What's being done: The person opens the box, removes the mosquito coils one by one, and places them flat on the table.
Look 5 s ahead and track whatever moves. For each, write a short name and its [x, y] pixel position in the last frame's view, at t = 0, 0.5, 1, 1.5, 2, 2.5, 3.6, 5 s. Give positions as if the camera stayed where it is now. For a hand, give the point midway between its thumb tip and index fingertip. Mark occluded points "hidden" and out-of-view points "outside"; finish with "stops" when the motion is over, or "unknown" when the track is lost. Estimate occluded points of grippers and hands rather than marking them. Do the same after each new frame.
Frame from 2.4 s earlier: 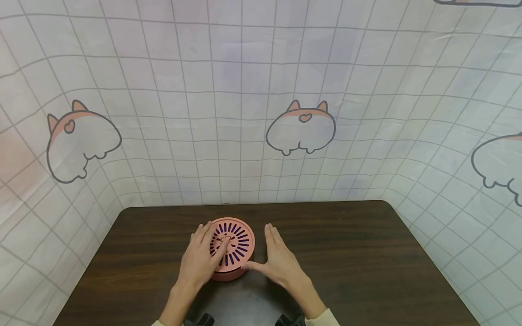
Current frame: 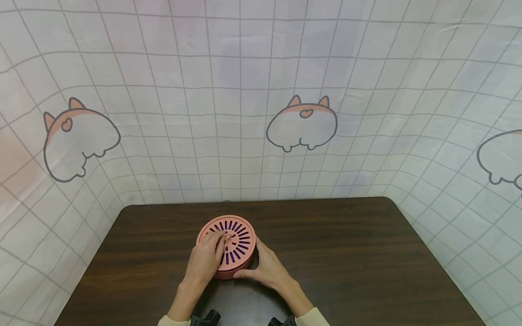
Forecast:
pink slotted round lid: [226, 242] [226, 242] [224, 240] [219, 236] [207, 236] [193, 236] [168, 235] [163, 240]
left hand: [226, 233] [227, 234] [225, 231] [219, 228] [207, 228] [193, 227] [167, 226] [164, 232]

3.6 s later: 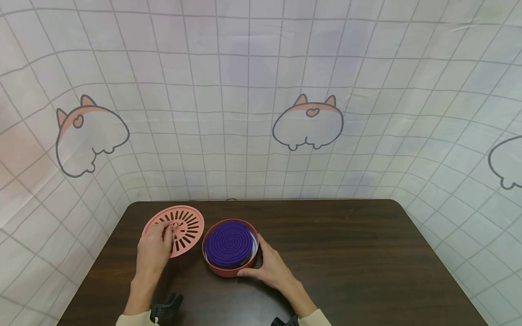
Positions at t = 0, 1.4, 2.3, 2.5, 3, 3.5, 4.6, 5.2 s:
pink slotted round lid: [174, 231] [169, 236] [170, 237] [170, 237] stops
left hand: [173, 223] [170, 228] [171, 230] [171, 230] [171, 232] [171, 224] [183, 228] [197, 235]

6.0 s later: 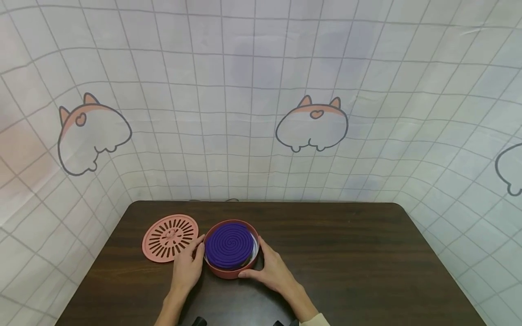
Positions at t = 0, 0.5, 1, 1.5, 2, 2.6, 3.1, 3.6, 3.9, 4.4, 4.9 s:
right hand: [249, 248] [250, 248] [249, 247] [251, 246] [251, 244] [250, 238] [248, 233] [246, 232] stops

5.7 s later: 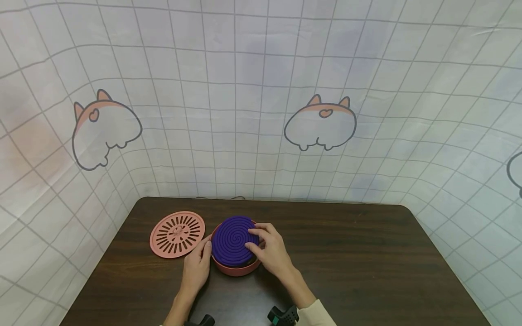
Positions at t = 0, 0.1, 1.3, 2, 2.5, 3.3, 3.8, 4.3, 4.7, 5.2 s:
purple mosquito coil: [236, 239] [236, 239] [236, 240] [235, 237] [242, 233] [258, 222] [268, 218] [276, 215] [280, 215] [282, 220]
right hand: [248, 235] [248, 235] [247, 234] [253, 231] [255, 227] [271, 218] [279, 215] [287, 214] [291, 216] [292, 218]

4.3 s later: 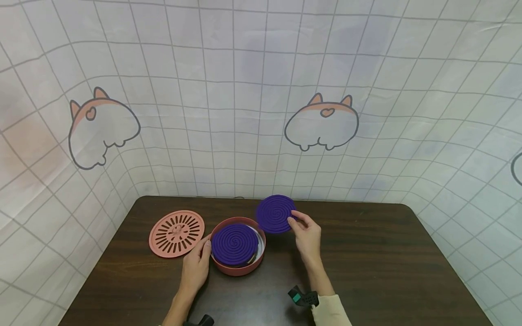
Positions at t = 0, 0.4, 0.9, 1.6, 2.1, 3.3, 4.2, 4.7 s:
right hand: [287, 213] [291, 214] [292, 217] [290, 217] [290, 216] [294, 217] [300, 213] [299, 210]

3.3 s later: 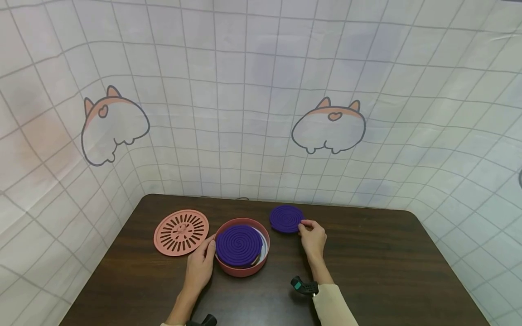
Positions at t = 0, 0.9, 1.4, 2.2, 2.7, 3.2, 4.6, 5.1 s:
right hand: [298, 220] [305, 216] [304, 213] [288, 213] [276, 217] [265, 223] [255, 233] [254, 232]

